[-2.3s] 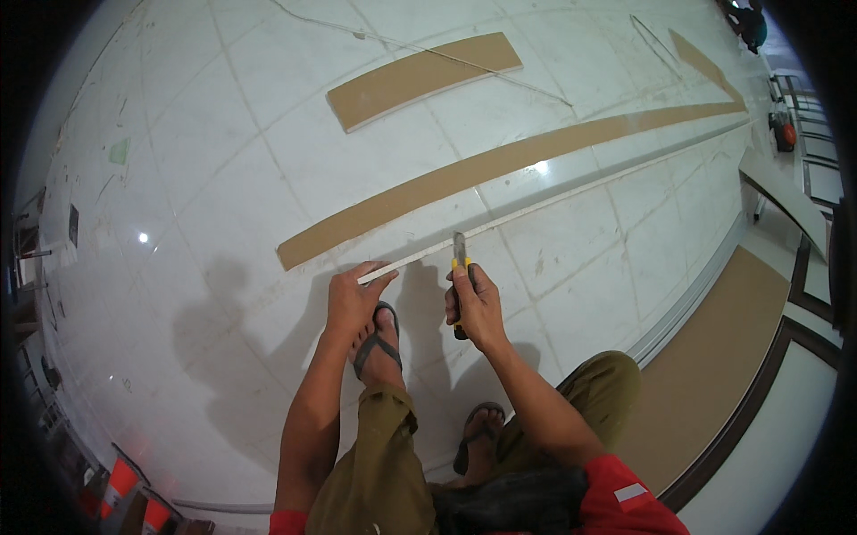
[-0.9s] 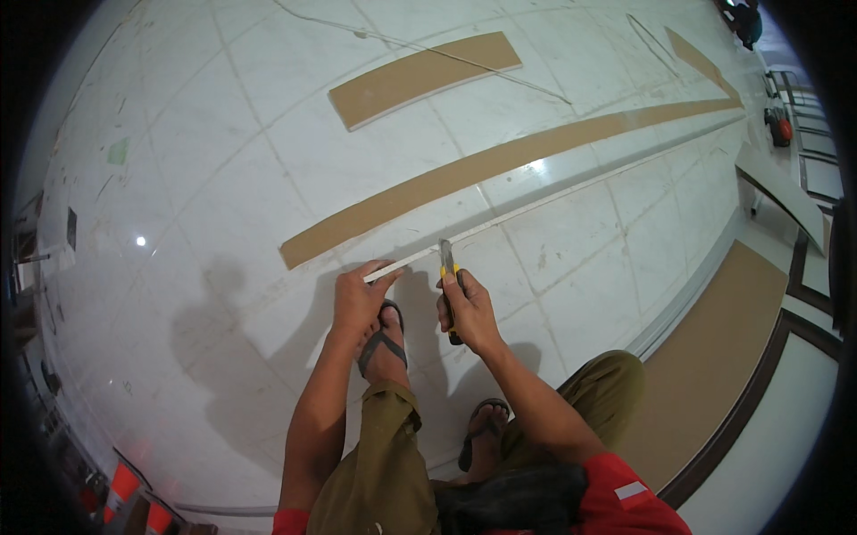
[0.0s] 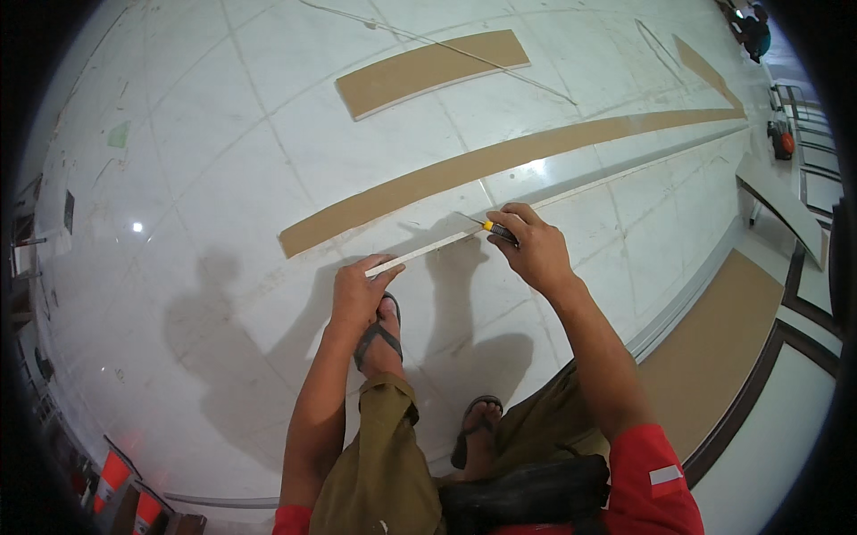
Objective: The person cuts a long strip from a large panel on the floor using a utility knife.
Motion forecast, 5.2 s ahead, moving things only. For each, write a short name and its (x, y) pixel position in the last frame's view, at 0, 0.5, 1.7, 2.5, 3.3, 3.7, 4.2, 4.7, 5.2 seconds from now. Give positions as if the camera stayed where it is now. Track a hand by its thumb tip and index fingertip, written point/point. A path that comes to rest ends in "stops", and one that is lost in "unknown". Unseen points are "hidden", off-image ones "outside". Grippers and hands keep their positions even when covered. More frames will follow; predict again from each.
yellow and black utility knife: (494, 229) (486, 226) (455, 250) (458, 252) (458, 251) (463, 243) (465, 243) stops
long drywall strip: (573, 190) (561, 200) (542, 218) stops
left hand: (399, 269)/(392, 261) (372, 282)/(367, 271) (395, 285)/(394, 254) (376, 262)/(370, 232) (373, 262)/(362, 245) (440, 273)/(442, 257) (431, 259)/(429, 253) (367, 303)/(364, 287) (320, 297)/(306, 274)
right hand: (493, 237)/(491, 219) (478, 239)/(488, 226) (449, 264)/(458, 250) (453, 265)/(463, 252) (450, 263)/(461, 251) (455, 263)/(470, 235) stops

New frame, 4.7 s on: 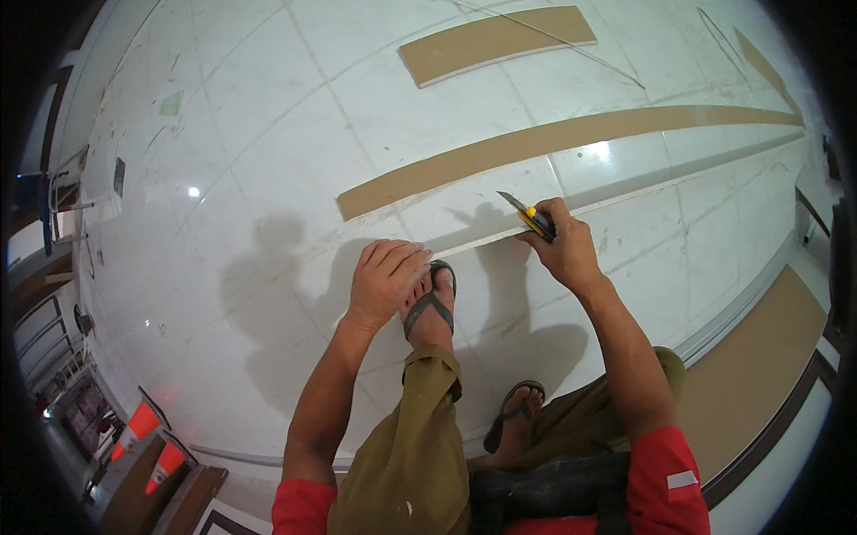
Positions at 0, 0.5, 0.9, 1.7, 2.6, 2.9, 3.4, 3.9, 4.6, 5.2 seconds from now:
yellow and black utility knife: (533, 215) (538, 219) (541, 222) (570, 284) (573, 291) (556, 297) (556, 295) (577, 287) (586, 277) (589, 273)
long drywall strip: (609, 201) (611, 202) (611, 201) (684, 184) (681, 178) (681, 192) (682, 181) (685, 191) (686, 186) (685, 182)
left hand: (428, 269)/(426, 253) (380, 259)/(369, 235) (406, 279)/(397, 258) (513, 249)/(527, 225) (524, 256)/(523, 239) (516, 261)/(522, 242) (518, 251)/(524, 233) stops
right hand: (525, 233)/(541, 212) (525, 236)/(545, 213) (528, 237)/(542, 224) (561, 293)/(563, 276) (572, 303)/(582, 262) (562, 310)/(570, 271) (563, 303)/(572, 268) (555, 307)/(563, 270) (563, 299)/(567, 269) (566, 298)/(571, 266)

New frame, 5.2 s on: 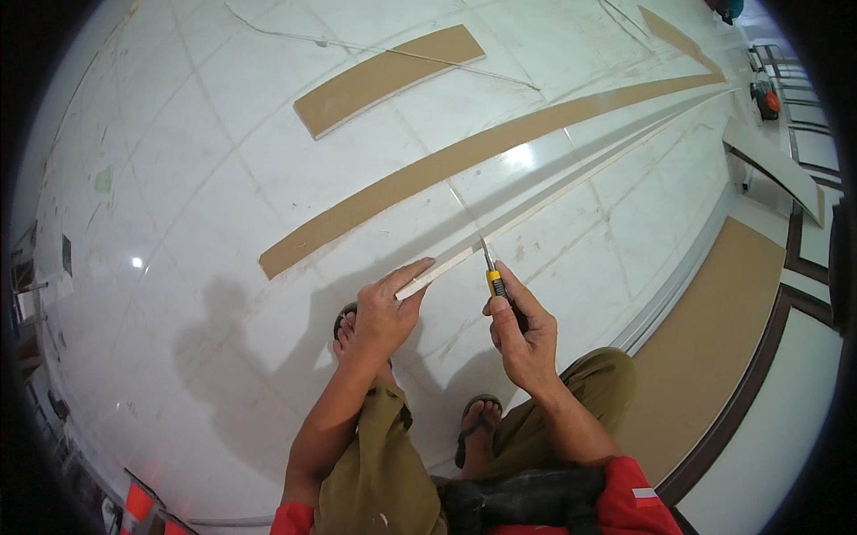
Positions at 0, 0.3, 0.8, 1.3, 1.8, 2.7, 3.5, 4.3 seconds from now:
yellow and black utility knife: (498, 288) (498, 286) (448, 322) (443, 325) (441, 325) (425, 287) (417, 295) (417, 294)
long drywall strip: (584, 174) (583, 174) (577, 175) (577, 177) (573, 170) (565, 166) (560, 172) (558, 171)
left hand: (423, 279)/(428, 259) (424, 280)/(427, 260) (422, 284)/(428, 260) (418, 288)/(430, 258) (417, 286)/(426, 260) (406, 262)/(413, 242) (405, 267)/(414, 245) (399, 267)/(411, 244)
right hand: (479, 317)/(479, 285) (477, 317)/(476, 285) (443, 349)/(435, 310) (443, 343)/(437, 303) (444, 342)/(437, 299) (424, 297)/(420, 269) (411, 307)/(405, 278) (416, 300)/(412, 269)

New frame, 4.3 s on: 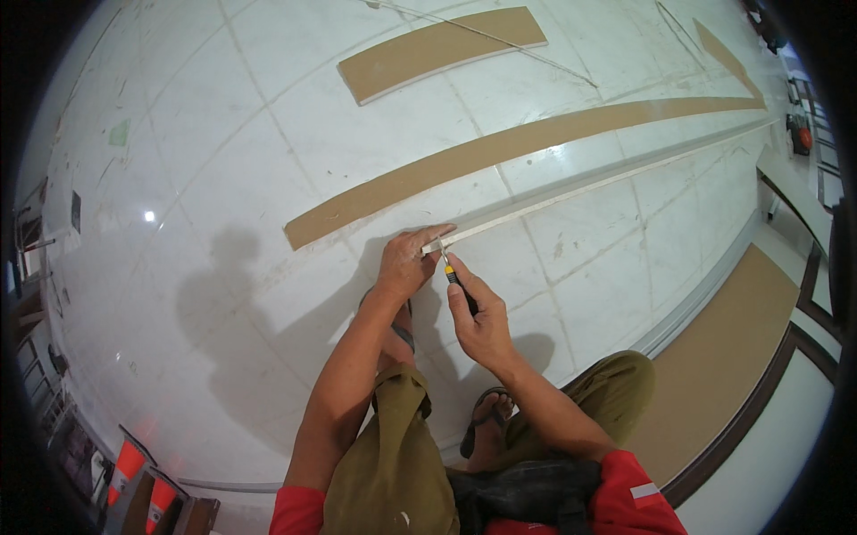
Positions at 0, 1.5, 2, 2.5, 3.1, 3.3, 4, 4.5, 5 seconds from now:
yellow and black utility knife: (455, 281) (457, 278) (451, 279) (512, 257) (480, 276) (472, 276) (456, 271) (459, 266) (443, 266)
left hand: (434, 249)/(451, 226) (443, 243)/(450, 225) (443, 243)/(449, 227) (452, 248)/(446, 238) (453, 257)/(445, 251) (432, 247)/(434, 250) (420, 234)/(417, 228) (406, 224)/(402, 223) (412, 253)/(407, 262)
right hand: (453, 287)/(453, 254) (464, 281)/(461, 252) (459, 286)/(457, 257) (509, 255)/(505, 239) (479, 265)/(469, 266) (474, 265)/(461, 269) (453, 262)/(448, 269) (456, 270)/(454, 268) (449, 281)/(447, 257)

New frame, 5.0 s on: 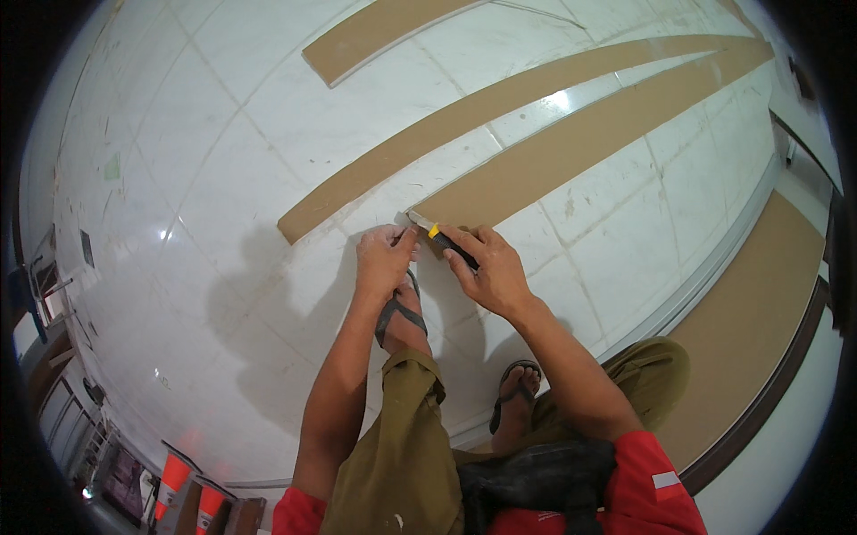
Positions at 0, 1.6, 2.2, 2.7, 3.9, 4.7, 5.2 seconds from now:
yellow and black utility knife: (443, 239) (443, 214) (441, 215) (440, 213) (531, 251) (520, 252) (506, 258)
long drywall strip: (603, 128) (600, 130) (601, 129) (600, 127) (628, 138) (629, 145) (624, 144)
left hand: (412, 229)/(409, 238) (415, 225)/(412, 241) (414, 225)/(413, 240) (417, 224)/(411, 236) (449, 257)/(442, 238) (461, 269)/(457, 250) (457, 268)/(454, 249)
right hand: (451, 255)/(446, 230) (460, 231)/(445, 215) (458, 233)/(441, 216) (457, 231)/(443, 210) (536, 247)/(523, 242) (521, 255)/(522, 221) (508, 266)/(506, 230)

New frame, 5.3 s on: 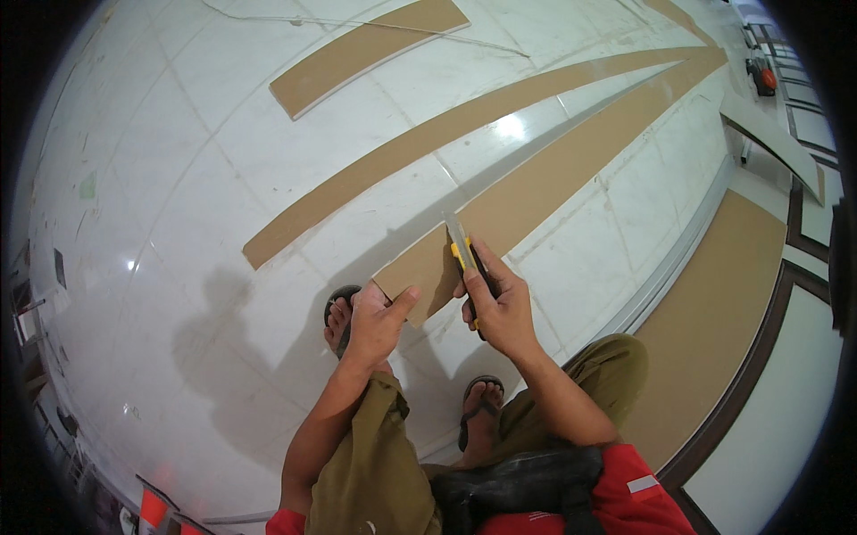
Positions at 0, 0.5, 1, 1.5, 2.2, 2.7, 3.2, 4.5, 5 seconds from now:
yellow and black utility knife: (466, 265) (461, 270) (441, 285) (444, 281) (444, 280) (418, 297) (421, 294) (400, 312) (432, 294)
left hand: (414, 289)/(410, 272) (412, 289)/(410, 273) (412, 290)/(409, 274) (412, 288)/(406, 275) (412, 290)/(408, 273) (409, 290)/(411, 278) (407, 290)/(411, 279) (398, 300)/(402, 289) (408, 293)/(402, 279)
right hand: (470, 271)/(470, 240) (466, 278)/(466, 245) (447, 293)/(442, 260) (447, 289)/(445, 255) (448, 286)/(446, 254) (425, 309)/(420, 274) (420, 307)/(415, 274) (414, 316)/(404, 285) (428, 296)/(418, 270)

